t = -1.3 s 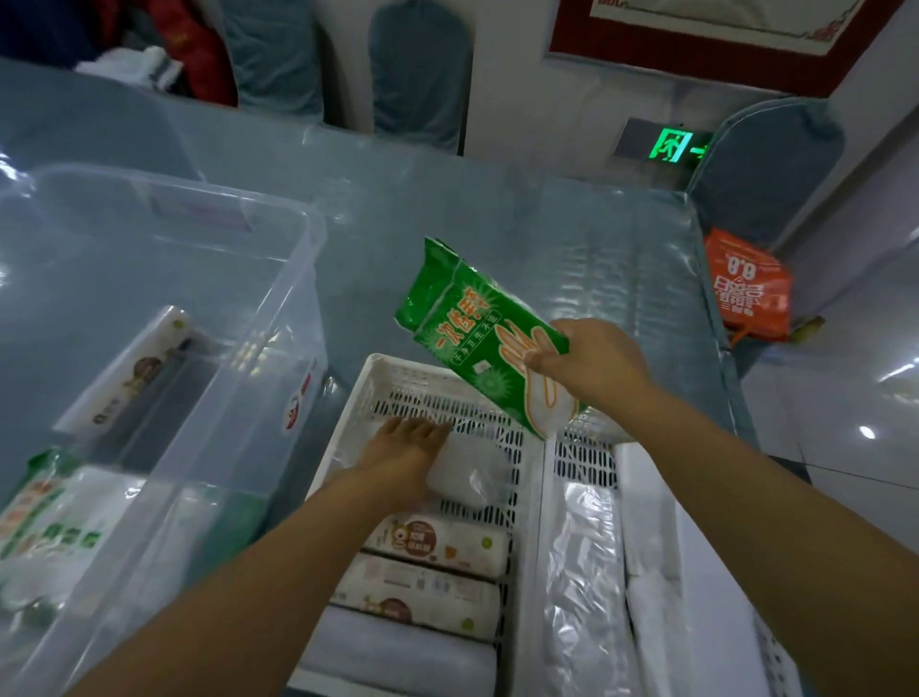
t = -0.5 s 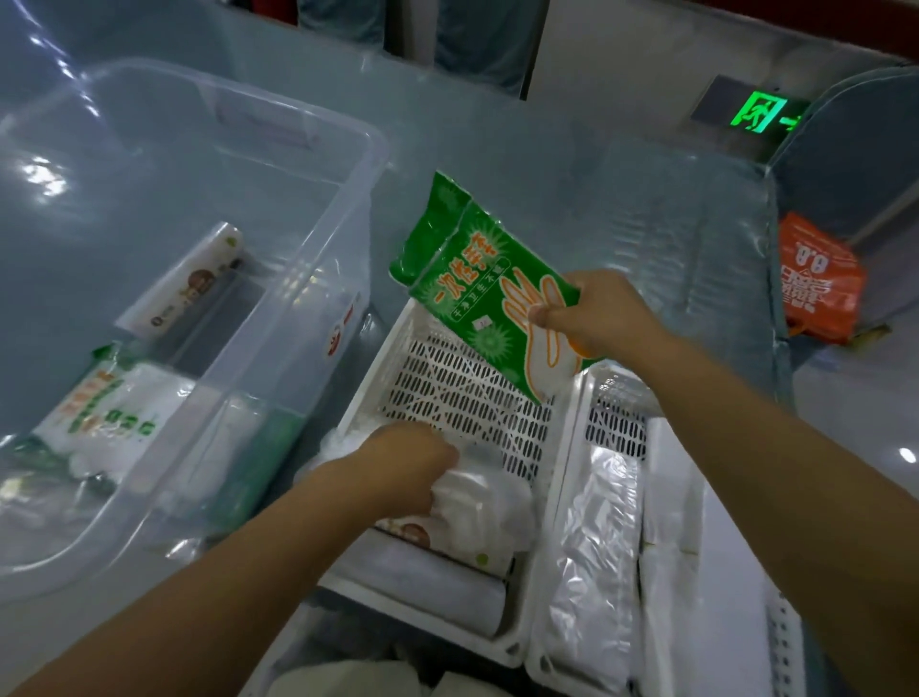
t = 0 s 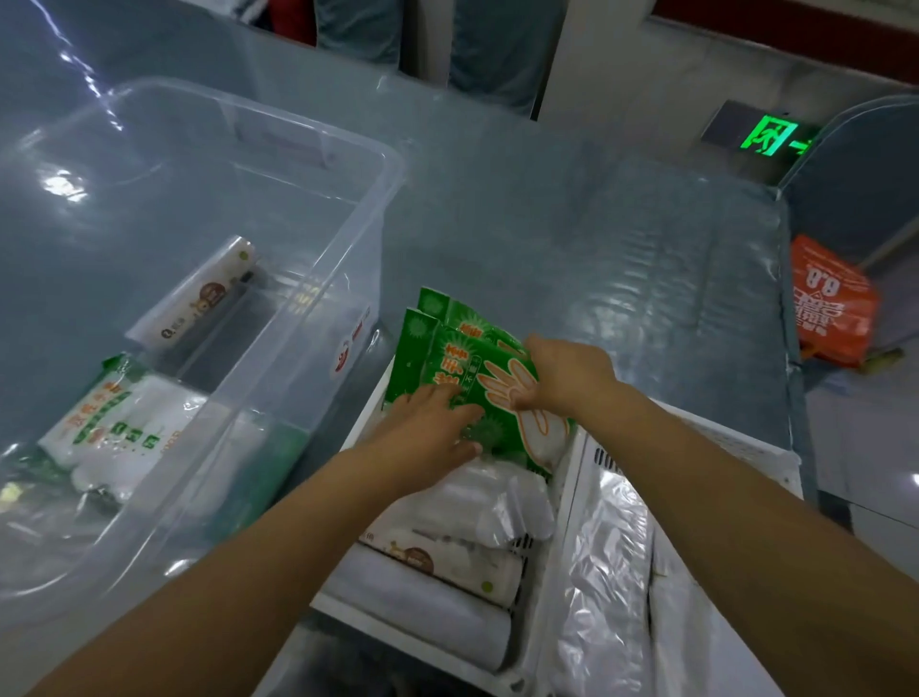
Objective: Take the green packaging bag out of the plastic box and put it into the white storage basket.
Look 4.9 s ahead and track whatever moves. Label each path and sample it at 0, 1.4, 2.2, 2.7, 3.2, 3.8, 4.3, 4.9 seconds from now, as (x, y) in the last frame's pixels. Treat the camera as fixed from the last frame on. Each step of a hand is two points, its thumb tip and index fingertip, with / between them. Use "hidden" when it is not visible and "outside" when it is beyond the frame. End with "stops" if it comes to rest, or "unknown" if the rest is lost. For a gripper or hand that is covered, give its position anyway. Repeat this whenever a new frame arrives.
green disposable glove pack: (132, 435) (132, 435) (132, 435) (132, 435) (89, 438) outside (138, 239) (509, 342)
left hand: (479, 443)/(479, 403) (508, 451)/(506, 420) (283, 295)/(289, 270) outside outside outside outside (416, 334)/(458, 335)
right hand: (506, 401)/(529, 356) (534, 340)/(539, 348) (351, 216)/(349, 221) (115, 343)/(129, 339) (121, 412)/(124, 400) outside/(7, 188) (287, 213)/(283, 261) (585, 353)/(580, 344)

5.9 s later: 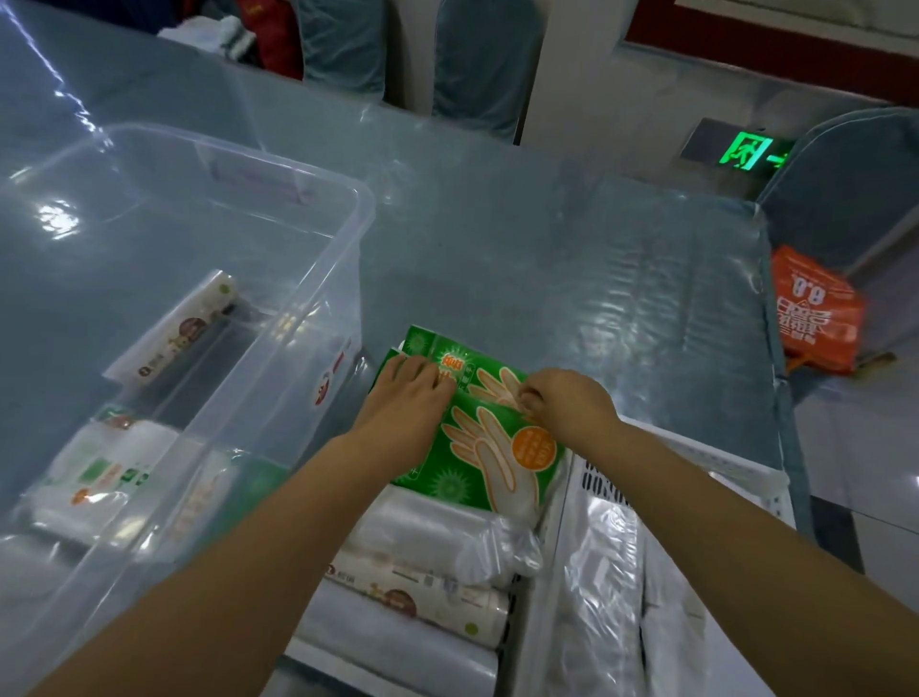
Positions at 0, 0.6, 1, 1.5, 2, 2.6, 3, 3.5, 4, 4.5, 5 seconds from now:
green disposable glove pack: (471, 448) (474, 440) (468, 441) (460, 442) (464, 446) (466, 429) stops
loose roll of clear plastic bags: (448, 535) (448, 535) (448, 535) (448, 535) (448, 535) (439, 532) (449, 493) (474, 439) (479, 414) (459, 470) (439, 473)
left hand: (423, 422)/(451, 377) (437, 433)/(452, 373) (457, 450)/(489, 385) (499, 465)/(496, 392) (462, 424)/(444, 359) (412, 532)/(425, 495) (425, 475)/(417, 467) (436, 440)/(449, 361) (441, 414)/(455, 389) (420, 459)/(430, 411) (398, 534)/(408, 507)
right hand: (519, 391)/(524, 399) (511, 389)/(521, 393) (515, 359)/(523, 358) (506, 364)/(506, 367) (520, 371)/(519, 367) (455, 530)/(458, 503) (486, 479)/(501, 485) (516, 421)/(535, 430) (513, 416)/(524, 416) (492, 468)/(505, 442) (477, 509)/(471, 488)

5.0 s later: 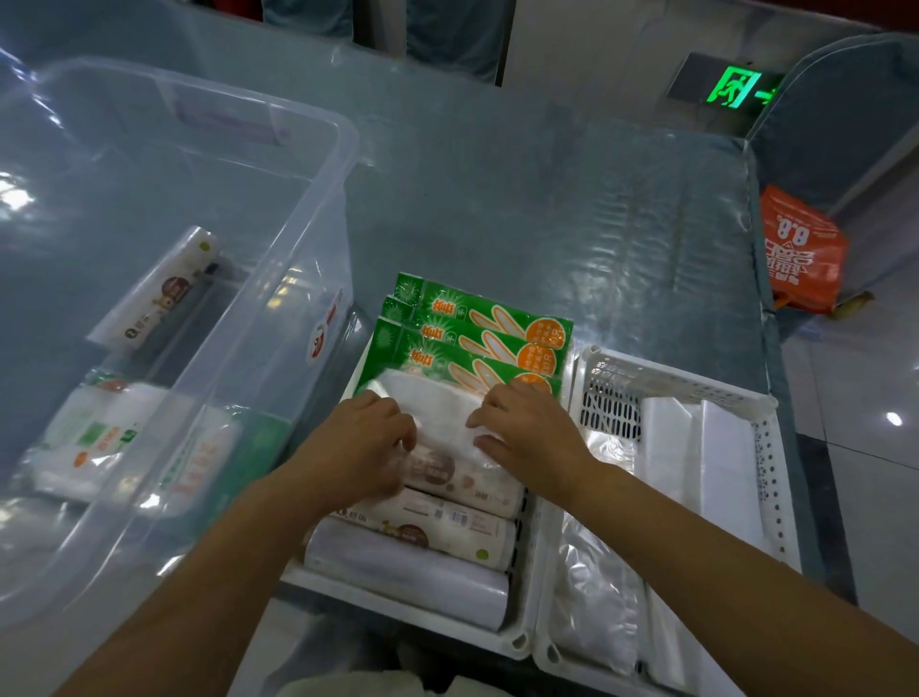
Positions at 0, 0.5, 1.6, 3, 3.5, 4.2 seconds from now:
pair of green disposable glove packs: (481, 328) (481, 328) (481, 328) (481, 323) (479, 324) (466, 346)
loose roll of clear plastic bags: (442, 414) (445, 409) (458, 420) (467, 422) (467, 422) (473, 417)
left hand: (407, 472)/(414, 447) (421, 394)/(425, 397) (415, 407)/(435, 365) (459, 319)/(457, 276) (432, 329)/(439, 308) (468, 429)/(472, 364)
right hand: (481, 444)/(475, 425) (454, 467)/(466, 427) (498, 399)/(500, 385) (515, 318)/(492, 309) (512, 346)/(521, 347) (490, 430)/(507, 405)

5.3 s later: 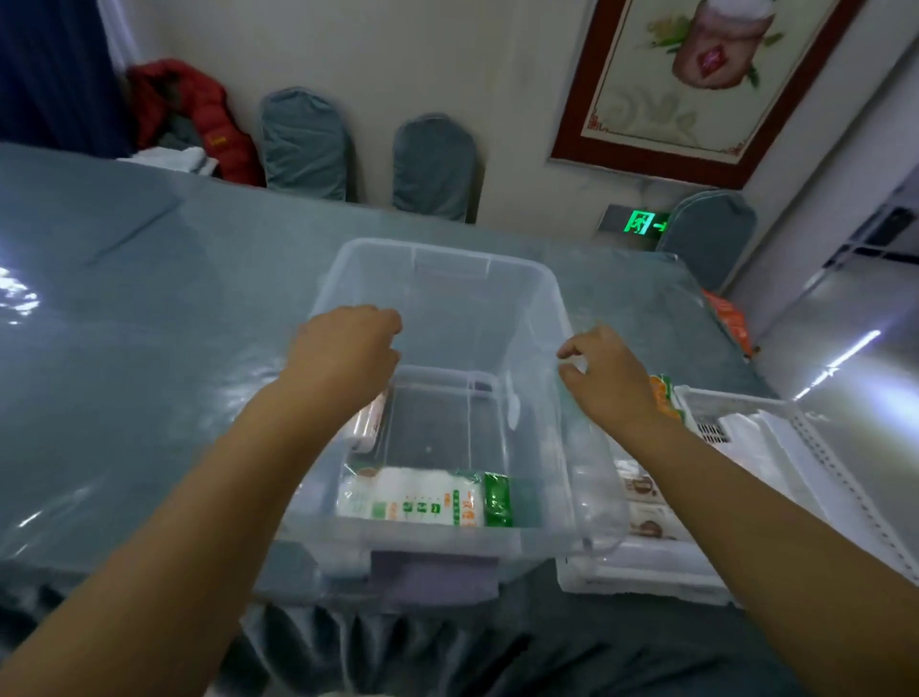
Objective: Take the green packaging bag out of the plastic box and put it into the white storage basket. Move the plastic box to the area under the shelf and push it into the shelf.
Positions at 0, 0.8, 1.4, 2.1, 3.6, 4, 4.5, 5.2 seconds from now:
clear plastic storage box: (438, 410) (499, 382) outside outside outside outside outside outside
left hand: (390, 339)/(396, 319) (347, 306)/(355, 270) outside outside outside outside outside outside
right hand: (563, 363)/(559, 354) (680, 443)/(698, 413) outside outside outside outside outside outside

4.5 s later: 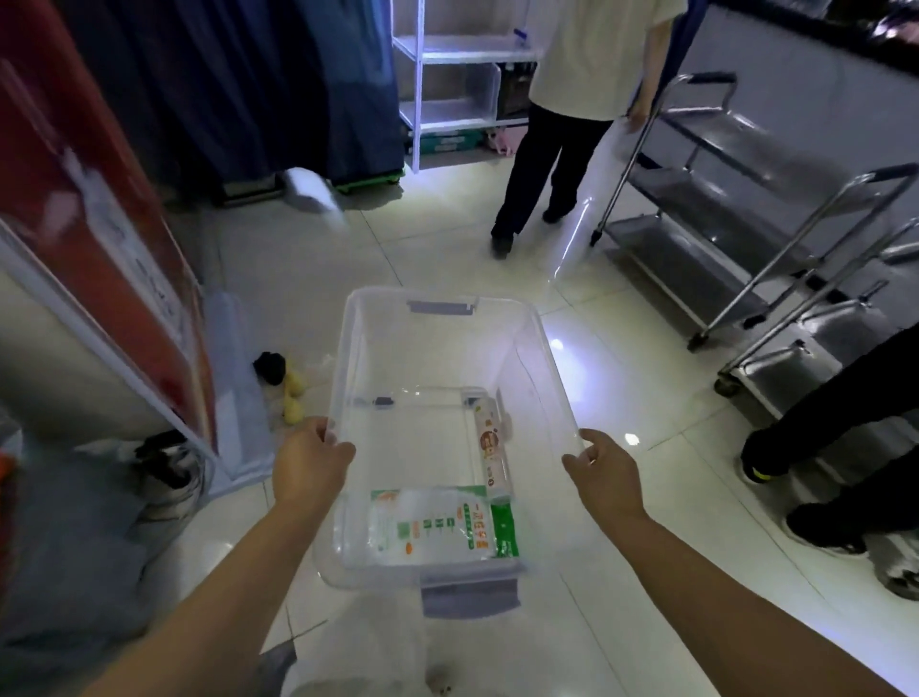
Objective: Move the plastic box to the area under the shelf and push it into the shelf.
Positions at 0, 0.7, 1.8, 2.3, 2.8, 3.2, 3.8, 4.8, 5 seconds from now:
clear plastic storage box: (445, 438) (470, 196) (475, 68) (490, 59) (480, 58) (467, 71) (456, 84) stops
left hand: (341, 448)/(338, 445) (408, 191)/(406, 181) (440, 66)/(439, 61) (461, 57)/(459, 57) (456, 57)/(452, 59) (445, 71)/(443, 73) (437, 86)/(437, 80) (444, 89)/(440, 89) (444, 90)/(438, 91)
right hand: (566, 458)/(577, 437) (532, 215)/(542, 210) (513, 77)/(515, 77) (525, 64)/(527, 64) (511, 58)/(512, 60) (495, 71)/(495, 72) (478, 86)/(478, 85) (493, 65)/(492, 72) (486, 69)/(488, 68)

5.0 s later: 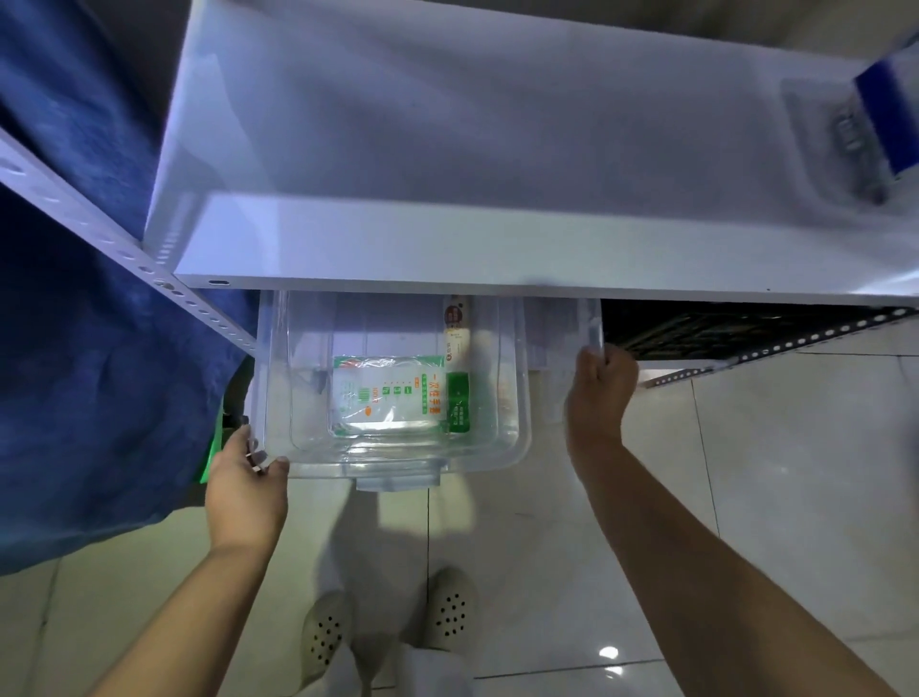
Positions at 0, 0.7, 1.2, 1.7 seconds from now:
clear plastic storage box: (392, 366) (364, 375) (363, 387) (384, 381)
clear plastic box lid: (574, 345) (452, 380) (408, 370) (403, 369)
left hand: (275, 462)/(256, 440) (228, 461)/(238, 429) (167, 472)/(184, 449) (271, 464)/(261, 461)
right hand: (586, 352)/(586, 374) (306, 472)/(338, 443) (225, 449)/(252, 423) (497, 443)/(531, 444)

